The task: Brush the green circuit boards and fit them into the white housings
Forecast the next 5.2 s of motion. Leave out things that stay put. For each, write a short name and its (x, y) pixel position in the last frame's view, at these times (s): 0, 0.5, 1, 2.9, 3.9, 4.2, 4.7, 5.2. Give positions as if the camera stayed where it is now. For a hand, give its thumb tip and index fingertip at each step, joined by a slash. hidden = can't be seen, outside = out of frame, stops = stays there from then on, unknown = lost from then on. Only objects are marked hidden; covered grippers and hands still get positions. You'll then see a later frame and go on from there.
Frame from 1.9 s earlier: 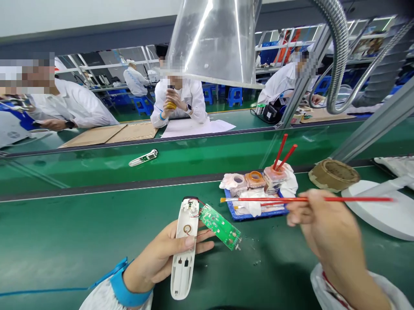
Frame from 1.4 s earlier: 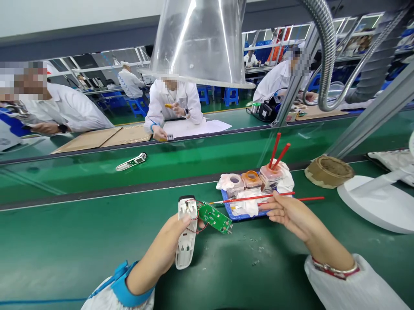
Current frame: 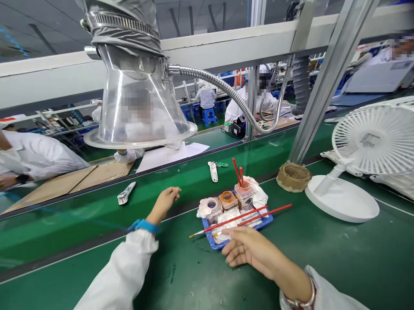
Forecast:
red-handled brush: (230, 221) (230, 221) (233, 218) (195, 267) (196, 269) (196, 270) (194, 274) (196, 274)
right hand: (226, 231)/(222, 238) (232, 225)/(231, 227) (236, 223)/(237, 220) (222, 308)/(208, 294) (216, 306)/(205, 296) (217, 306)/(205, 296) outside/(205, 302) outside/(206, 300)

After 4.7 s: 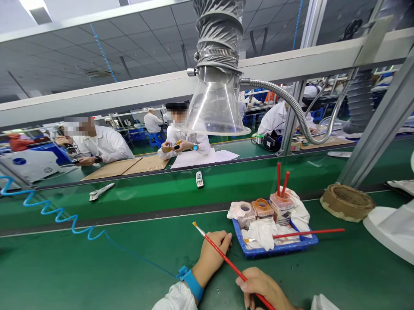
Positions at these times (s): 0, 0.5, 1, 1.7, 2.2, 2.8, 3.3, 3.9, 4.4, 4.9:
red-handled brush: (230, 263) (231, 263) (233, 264) (330, 196) (285, 194) (290, 195) (298, 205) (319, 209) (309, 208) (300, 208)
right hand: outside/(241, 291) outside/(242, 290) (255, 305)/(242, 289) (299, 190)/(286, 201) (269, 189)/(266, 204) (273, 190)/(270, 203) (275, 199)/(275, 213) (280, 201)/(278, 213) (279, 201)/(278, 215) (279, 202)/(279, 217)

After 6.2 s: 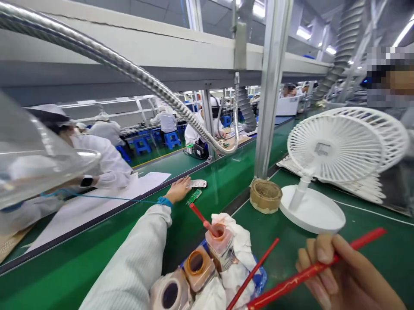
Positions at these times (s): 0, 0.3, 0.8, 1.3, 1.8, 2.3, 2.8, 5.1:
red-handled brush: (307, 275) (296, 281) outside hidden hidden hidden hidden (275, 283)
white housing with green circuit board: (195, 183) (188, 190) hidden hidden hidden hidden hidden hidden
left hand: (192, 188)/(193, 180) (188, 191)/(187, 190) outside unknown
right hand: (330, 235)/(324, 264) (330, 240)/(324, 270) outside unknown

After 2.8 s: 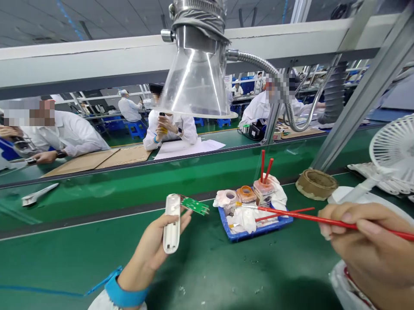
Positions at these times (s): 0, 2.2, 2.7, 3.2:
red-handled brush: (320, 220) (300, 209) (297, 210) (278, 215)
white housing with green circuit board: (172, 223) hidden hidden (147, 168)
right hand: (357, 224)/(349, 223) (302, 202)/(293, 204) (305, 201)/(296, 205) (307, 204)/(302, 210)

